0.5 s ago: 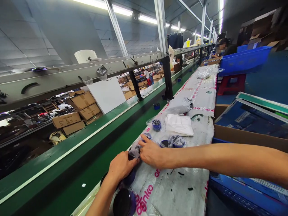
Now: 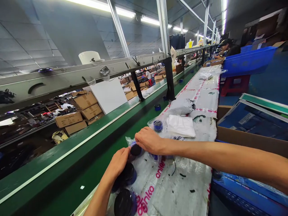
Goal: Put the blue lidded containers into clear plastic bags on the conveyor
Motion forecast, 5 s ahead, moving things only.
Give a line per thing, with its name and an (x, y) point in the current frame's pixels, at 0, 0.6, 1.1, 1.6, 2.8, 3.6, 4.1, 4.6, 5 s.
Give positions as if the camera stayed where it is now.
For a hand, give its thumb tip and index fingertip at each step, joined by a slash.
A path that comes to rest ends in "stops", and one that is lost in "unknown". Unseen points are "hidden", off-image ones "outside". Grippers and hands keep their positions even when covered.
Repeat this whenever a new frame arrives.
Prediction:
blue container with black lid: (136, 151) (136, 144) (135, 146) (141, 144) stops
clear plastic bag: (133, 146) (135, 144) (134, 145) (140, 142) stops
clear plastic bag: hidden hidden hidden (175, 125) (125, 152) (117, 156) (120, 157) (124, 164) (123, 165)
left hand: (131, 147)/(130, 157) (129, 143)/(132, 147) (139, 150)/(130, 136) (143, 140)/(142, 145) (125, 151)/(123, 154) (110, 165)/(113, 161) (114, 174)/(119, 174) (114, 180)/(118, 182) (115, 180)/(119, 184)
right hand: (137, 142)/(138, 142) (139, 136)/(135, 136) (156, 112)/(152, 111) (177, 127)/(177, 129) (119, 150)/(126, 147) (127, 150)/(128, 151) (133, 157)/(134, 158) (137, 165)/(138, 165) (138, 170)/(141, 171)

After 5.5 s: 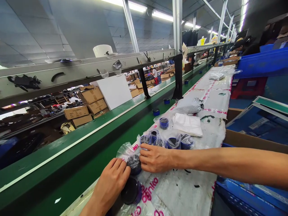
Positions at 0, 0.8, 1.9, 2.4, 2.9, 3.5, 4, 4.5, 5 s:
blue container with black lid: (134, 164) (137, 163) (137, 154) hidden hidden hidden (143, 159) stops
clear plastic bag: (129, 156) (132, 158) (135, 152) hidden hidden hidden (142, 160) stops
clear plastic bag: hidden hidden hidden hidden (181, 117) (171, 119) (139, 143) (112, 164) (93, 153)
clear plastic bag: hidden hidden hidden hidden hidden hidden (120, 149) (95, 214) hidden
left hand: (123, 170)/(126, 174) (129, 172)/(130, 171) (124, 152)/(125, 153) unknown
right hand: (144, 164)/(147, 165) (146, 168)/(149, 167) (140, 137)/(137, 137) (171, 112)/(168, 111) (179, 120)/(182, 121) (172, 116)/(172, 118) (142, 132)/(144, 132) (104, 164)/(111, 164) (108, 150)/(108, 151)

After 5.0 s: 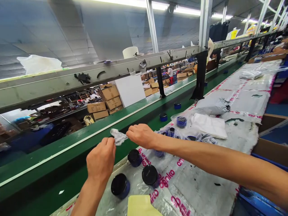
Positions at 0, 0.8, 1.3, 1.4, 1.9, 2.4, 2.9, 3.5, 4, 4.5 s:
blue container with black lid: (134, 158) (134, 158) (134, 155) (134, 155) (134, 155) (137, 151) (139, 145) (150, 144) stops
clear plastic bag: (119, 137) (129, 149) (133, 146) (133, 147) (133, 150) (135, 148) (141, 140) (153, 137) stops
clear plastic bag: hidden hidden hidden hidden hidden hidden (130, 157) (122, 161) (130, 157) (139, 156)
left hand: (113, 145)/(114, 146) (125, 165)/(129, 166) (125, 163)/(129, 164) (126, 163)/(128, 164) (127, 164)/(129, 163) (133, 161)/(133, 163) (130, 146)/(130, 151) (113, 129)/(126, 129) (116, 132)/(128, 125) (131, 145)/(122, 145)
right hand: (130, 136)/(130, 138) (143, 154)/(144, 155) (144, 157)/(144, 157) (144, 157)/(144, 157) (145, 156)/(144, 157) (145, 154)/(144, 154) (137, 131)/(136, 129) (129, 133)/(134, 140) (125, 147)/(128, 159) (138, 149)/(137, 155)

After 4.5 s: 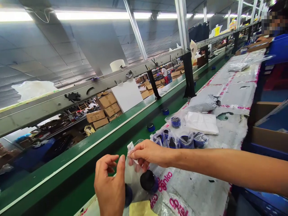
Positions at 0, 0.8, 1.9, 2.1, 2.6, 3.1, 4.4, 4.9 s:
clear plastic bag: (132, 165) (138, 177) (127, 160) (134, 167) (142, 176) (148, 180) hidden hidden
left hand: (124, 155)/(117, 156) (137, 167)/(131, 170) (121, 173)/(123, 166) (129, 183)/(134, 173) unknown
right hand: (131, 158)/(131, 164) (138, 165)/(136, 171) (142, 159)/(144, 161) (150, 165)/(153, 167) (160, 176)/(164, 178) (161, 182)/(161, 181) (185, 117)/(186, 116) (192, 121)/(194, 120)

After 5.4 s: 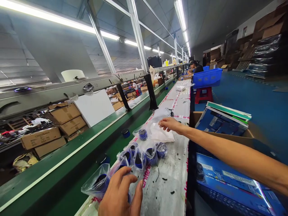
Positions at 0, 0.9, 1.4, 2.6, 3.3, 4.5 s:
clear plastic bag: (156, 125) (138, 149) outside outside outside outside
right hand: (157, 122)/(160, 125) (138, 147)/(140, 146) (69, 199)/(77, 194) outside outside outside

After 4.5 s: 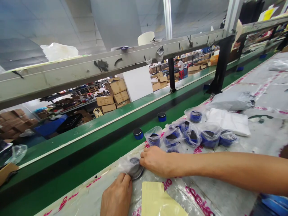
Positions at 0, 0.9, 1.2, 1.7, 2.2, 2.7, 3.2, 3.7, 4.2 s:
blue container with black lid: (135, 168) (133, 166) (133, 165) (131, 161) (133, 162) (131, 164) (138, 157) (149, 156) hidden
clear plastic bag: (130, 166) (128, 163) (128, 163) (125, 158) (127, 161) (128, 158) (136, 157) (148, 155) hidden
clear plastic bag: hidden hidden hidden hidden hidden hidden (122, 166) (138, 176) (135, 190)
left hand: (126, 180)/(130, 185) (130, 173)/(127, 174) (131, 175)/(129, 173) (128, 164)/(126, 176) (129, 172)/(131, 177) (135, 168)/(126, 178) (131, 158)/(128, 160) (136, 152)/(137, 164) (127, 157)/(133, 164)
right hand: (148, 166)/(148, 167) (144, 164)/(145, 163) (148, 169)/(147, 170) (136, 161)/(136, 158) (141, 165)/(140, 164) (140, 167)/(140, 164) (146, 151)/(140, 148) (151, 144)/(151, 144) (150, 163)/(146, 167)

